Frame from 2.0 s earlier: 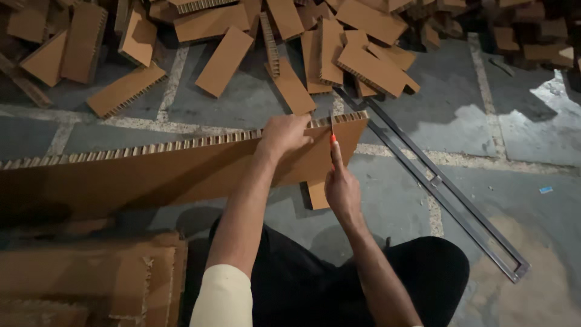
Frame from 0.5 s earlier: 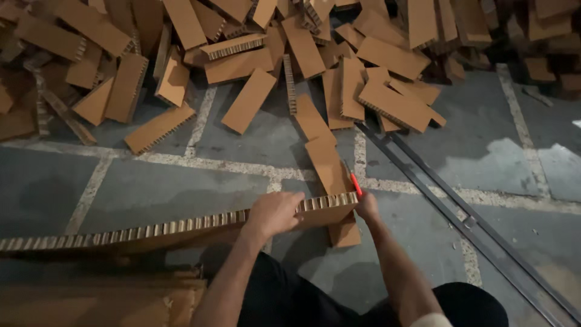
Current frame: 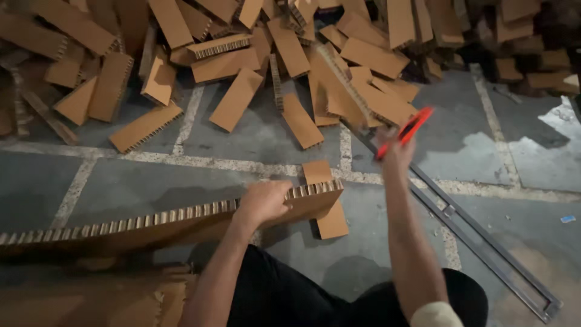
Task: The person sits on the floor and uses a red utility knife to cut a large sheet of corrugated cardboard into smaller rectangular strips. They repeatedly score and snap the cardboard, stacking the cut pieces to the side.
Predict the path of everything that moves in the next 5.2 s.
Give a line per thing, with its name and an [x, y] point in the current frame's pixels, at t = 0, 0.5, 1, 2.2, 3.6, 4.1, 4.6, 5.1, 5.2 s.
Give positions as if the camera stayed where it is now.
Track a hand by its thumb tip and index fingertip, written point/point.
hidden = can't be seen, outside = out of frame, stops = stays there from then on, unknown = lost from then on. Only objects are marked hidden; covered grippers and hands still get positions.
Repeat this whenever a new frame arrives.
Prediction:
red utility knife: [406, 133] [362, 212] [341, 191] [352, 221] [340, 174] [336, 233] [386, 194] [337, 183] [336, 182]
long honeycomb cardboard sheet: [172, 227] [182, 221] [186, 211] [172, 216] [196, 211] [176, 217] [190, 210] [194, 214] [195, 214]
rectangular cardboard strip: [340, 86] [294, 94] stops
rectangular cardboard strip: hidden hidden hidden [329, 157] [305, 89] stops
rectangular cardboard strip: hidden hidden hidden hidden hidden [351, 173] [352, 122] stops
left hand: [289, 207]/[284, 192] [318, 189]/[311, 173] [319, 182]/[314, 165] [314, 183]/[311, 161] [316, 181]/[309, 165] [317, 179]/[311, 164] [302, 182]/[296, 166] [313, 178]/[305, 164] [314, 178]/[305, 165]
right hand: [392, 134]/[395, 127] [354, 228]/[370, 211] [342, 219]/[345, 192] [352, 217]/[353, 194] [341, 204]/[344, 175] [340, 250]/[335, 226] [380, 208]/[394, 180] [337, 214]/[342, 184] [338, 213]/[342, 183]

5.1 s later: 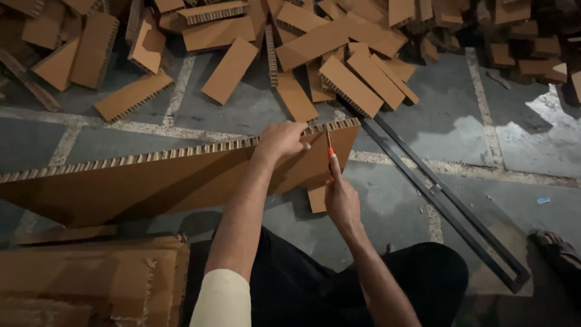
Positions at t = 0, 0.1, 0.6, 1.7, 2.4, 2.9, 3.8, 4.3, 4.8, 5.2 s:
red utility knife: [331, 153] [330, 152] [328, 150] [340, 158] [328, 146] [322, 205] [333, 154] [327, 150] [321, 203] [403, 154]
long honeycomb cardboard sheet: [186, 179] [187, 179] [186, 176] [195, 179] [198, 177] [190, 174] [217, 174] [219, 175] [208, 172] [200, 179]
rectangular cardboard strip: hidden hidden hidden hidden hidden hidden hidden hidden [339, 147] [366, 11]
left hand: [308, 147]/[300, 134] [308, 148]/[300, 135] [308, 148]/[301, 133] [306, 151]/[302, 133] [305, 149]/[302, 131] [305, 147]/[301, 129] [308, 151]/[301, 140] [308, 152]/[302, 137] [312, 147]/[303, 136] [276, 160]/[270, 143]
right hand: [330, 184]/[336, 153] [330, 183]/[336, 152] [329, 183]/[330, 151] [335, 185]/[346, 158] [329, 177]/[332, 143] [325, 208]/[318, 185] [331, 182]/[339, 153] [328, 182]/[331, 150] [324, 215]/[321, 190] [390, 176]/[407, 152]

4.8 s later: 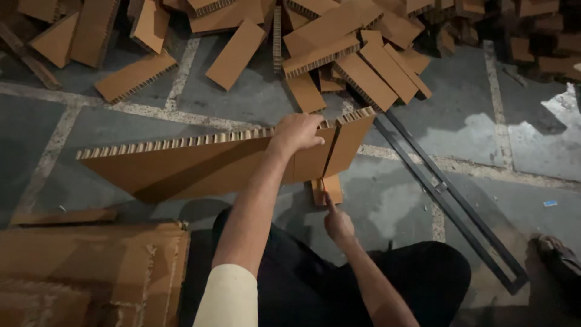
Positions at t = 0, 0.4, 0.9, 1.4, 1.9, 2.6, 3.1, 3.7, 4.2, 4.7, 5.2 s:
red utility knife: [327, 198] [416, 153] [342, 150] [336, 149] [328, 197] [368, 175] [338, 154] [329, 203] [393, 167] [340, 156] [337, 146]
long honeycomb cardboard sheet: [213, 165] [204, 173] [238, 166] [243, 167] [230, 166] [254, 163] [264, 165] [251, 168] [252, 171] [287, 157] [287, 157]
rectangular cardboard strip: [349, 143] outside outside stops
rectangular cardboard strip: hidden hidden hidden hidden [344, 146] [435, 52] [435, 72] stops
rectangular cardboard strip: hidden hidden hidden hidden hidden hidden hidden [351, 150] [388, 96] stops
left hand: [321, 143]/[312, 130] [283, 155]/[277, 137] [313, 148]/[307, 132] [314, 148]/[306, 134] [313, 147]/[306, 133] [300, 154]/[299, 130] [316, 150]/[311, 132] [317, 149]/[311, 135] [273, 163]/[269, 140] [309, 149]/[308, 130] [311, 147]/[307, 129]
right hand: [329, 211]/[327, 186] [400, 176]/[421, 152] [341, 183]/[349, 153] [335, 180]/[341, 149] [334, 212]/[326, 185] [357, 198]/[377, 172] [337, 187]/[343, 154] [331, 218]/[328, 192] [386, 186]/[399, 159] [337, 186]/[346, 157] [334, 178]/[342, 147]

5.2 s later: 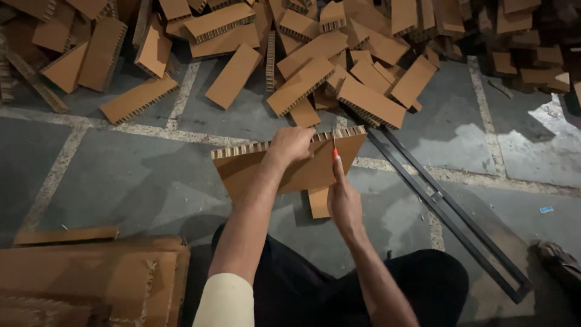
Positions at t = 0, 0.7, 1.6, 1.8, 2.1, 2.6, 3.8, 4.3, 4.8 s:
red utility knife: [335, 154] [327, 209] [369, 182] [357, 173] [337, 161] [350, 157] [344, 167] [339, 167] [333, 163]
long honeycomb cardboard sheet: [289, 166] [272, 172] [292, 170] [299, 168] [313, 163] [326, 161] [283, 171] [320, 165] [319, 164]
rectangular cardboard strip: hidden [340, 155] [357, 58] stops
left hand: [311, 156]/[307, 140] [308, 155]/[304, 135] [294, 166]/[292, 143] [300, 159]/[301, 137] [314, 156]/[314, 141] [328, 150]/[330, 138] [296, 164]/[295, 145] [311, 161]/[308, 146] [311, 158]/[310, 144]
right hand: [334, 184]/[340, 154] [329, 220]/[329, 193] [360, 200]/[376, 174] [348, 198]/[364, 171] [336, 192]/[343, 161] [350, 187]/[352, 159] [337, 187]/[351, 159] [335, 196]/[346, 167] [331, 194]/[337, 162]

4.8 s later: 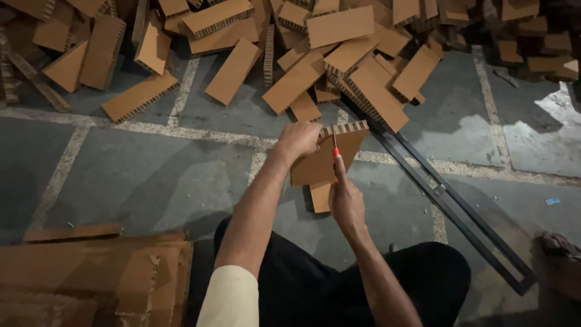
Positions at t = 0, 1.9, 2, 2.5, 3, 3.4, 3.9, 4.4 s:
red utility knife: [337, 153] [357, 183] [357, 176] [338, 169] [331, 166] [330, 169] [328, 165] [320, 168]
long honeycomb cardboard sheet: [324, 155] outside hidden hidden hidden hidden hidden hidden
left hand: [316, 149]/[314, 135] [348, 66]/[353, 27] [334, 81]/[332, 47] outside outside outside outside outside
right hand: [336, 185]/[341, 153] [348, 193]/[352, 163] [345, 185]/[346, 156] [329, 173]/[326, 147] [325, 172]/[322, 148] [323, 174]/[319, 150] [320, 172]/[318, 148] [318, 179]/[316, 152]

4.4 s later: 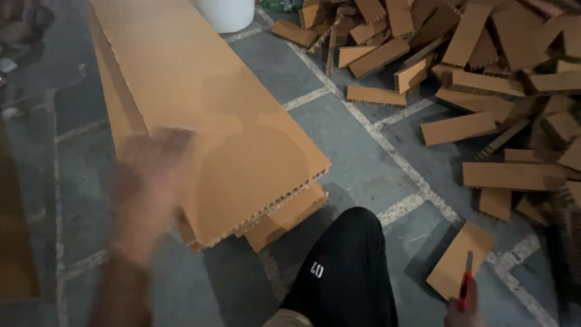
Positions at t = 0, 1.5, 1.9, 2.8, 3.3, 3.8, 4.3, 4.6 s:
red utility knife: [466, 284] [525, 300] outside outside [542, 300] [544, 292] [452, 326] outside
long honeycomb cardboard sheet: [209, 114] [350, 179] [344, 171] [397, 182] [397, 180] [393, 182] [391, 180] [380, 174]
narrow cardboard offcut: hidden hidden hidden hidden hidden hidden [509, 305] [520, 315]
left hand: [184, 163]/[191, 135] [436, 253]/[443, 255] [428, 257]/[435, 246] [478, 252]/[480, 233] [486, 248]/[490, 230] [484, 249]/[490, 230] [482, 248]/[484, 231] [477, 248]/[481, 230]
right hand: [455, 290]/[474, 268] [480, 318]/[494, 306] outside/[498, 322] outside [511, 321]/[545, 304] [511, 315]/[550, 295] outside/[469, 319] outside

